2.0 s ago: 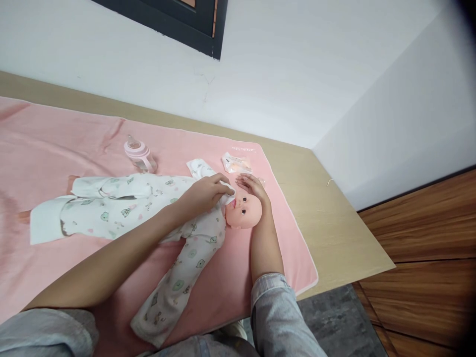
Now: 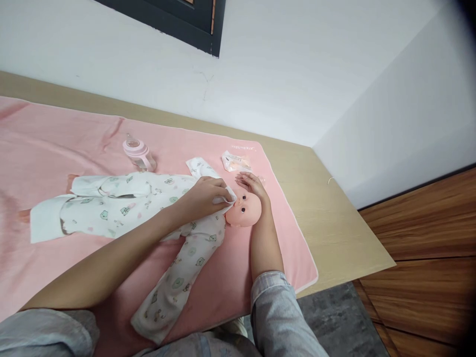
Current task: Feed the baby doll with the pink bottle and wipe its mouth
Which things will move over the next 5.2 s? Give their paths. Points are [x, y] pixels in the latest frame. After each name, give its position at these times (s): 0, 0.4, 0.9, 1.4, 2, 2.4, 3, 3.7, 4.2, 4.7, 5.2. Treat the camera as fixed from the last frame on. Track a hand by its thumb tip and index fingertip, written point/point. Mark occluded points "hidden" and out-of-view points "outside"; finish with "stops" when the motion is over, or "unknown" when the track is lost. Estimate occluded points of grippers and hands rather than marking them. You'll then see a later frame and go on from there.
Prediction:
white wipe: [229, 196] [226, 193] [228, 191] [228, 191] [233, 196] [230, 193] [216, 177] [249, 165] [237, 150] [239, 161] [239, 161]
left hand: [229, 202]/[231, 204] [226, 196]/[229, 198] [227, 193]/[232, 195] [220, 189]/[232, 195] [224, 195]/[235, 200] [223, 191]/[233, 197] [207, 175]/[213, 177] [138, 136]/[150, 131] [118, 150]/[112, 129] [135, 161]/[129, 138] [141, 161]/[133, 144]
right hand: [242, 176]/[241, 174] [243, 176]/[242, 174] [242, 176]/[241, 174] [243, 176]/[242, 174] [243, 176]/[241, 174] [243, 176]/[241, 174] [230, 179]/[224, 182] [256, 165]/[252, 162] [243, 157]/[240, 148] [261, 166]/[259, 162] [256, 184]/[269, 173]

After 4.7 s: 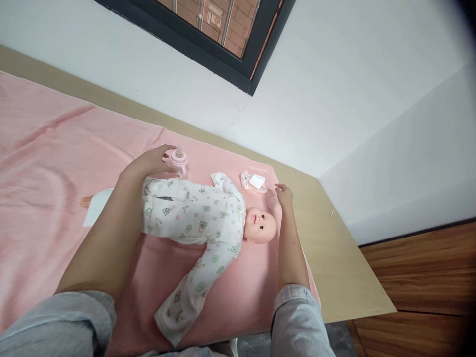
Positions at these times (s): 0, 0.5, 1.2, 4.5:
pink baby bottle: [178, 163] [179, 163] [213, 160] [282, 200]
clear bottle cap: [271, 201] [273, 203] [283, 182] [291, 193]
left hand: [178, 168]/[176, 148] [182, 169]/[178, 154] [220, 167]/[217, 148] unknown
right hand: [277, 189]/[275, 185] [269, 204]/[281, 196] [279, 186]/[290, 174] [299, 209]/[303, 210]

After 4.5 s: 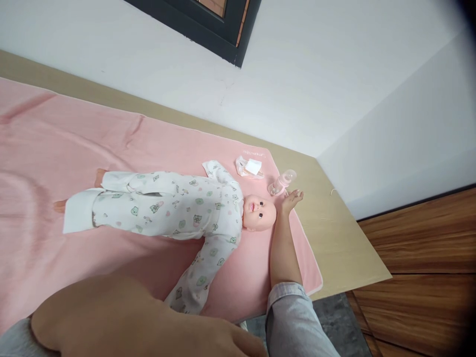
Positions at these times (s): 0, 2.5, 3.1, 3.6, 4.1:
pink baby bottle: [280, 184] [283, 183] [283, 183] [283, 173] [253, 180]
clear bottle cap: [289, 177] [288, 177] [289, 177] [298, 165] [260, 165]
right hand: [298, 192]/[302, 193] [281, 180]/[300, 172] [281, 180]/[301, 172] [288, 169]/[316, 158] [258, 185]/[286, 151]

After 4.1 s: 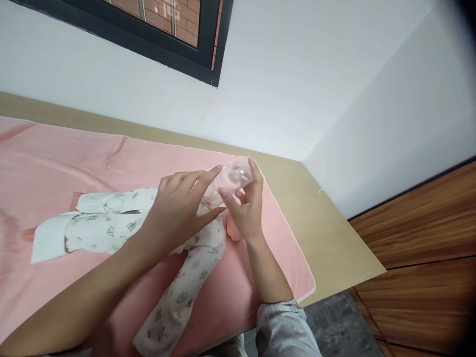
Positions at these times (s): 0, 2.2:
pink baby bottle: [223, 188] [143, 173]
clear bottle cap: [239, 174] [138, 162]
left hand: [220, 202]/[218, 170] [144, 178]/[117, 147]

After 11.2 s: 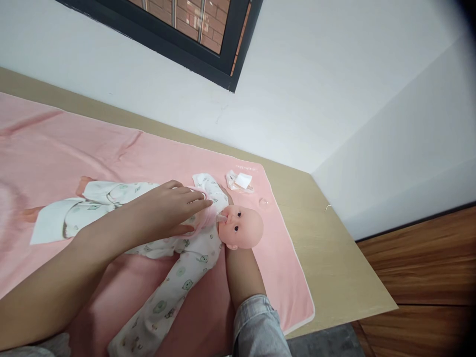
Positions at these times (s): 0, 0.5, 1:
pink baby bottle: [202, 212] [201, 212] [186, 179]
left hand: [189, 221]/[209, 207] [188, 221]/[209, 207] [187, 181]/[193, 162]

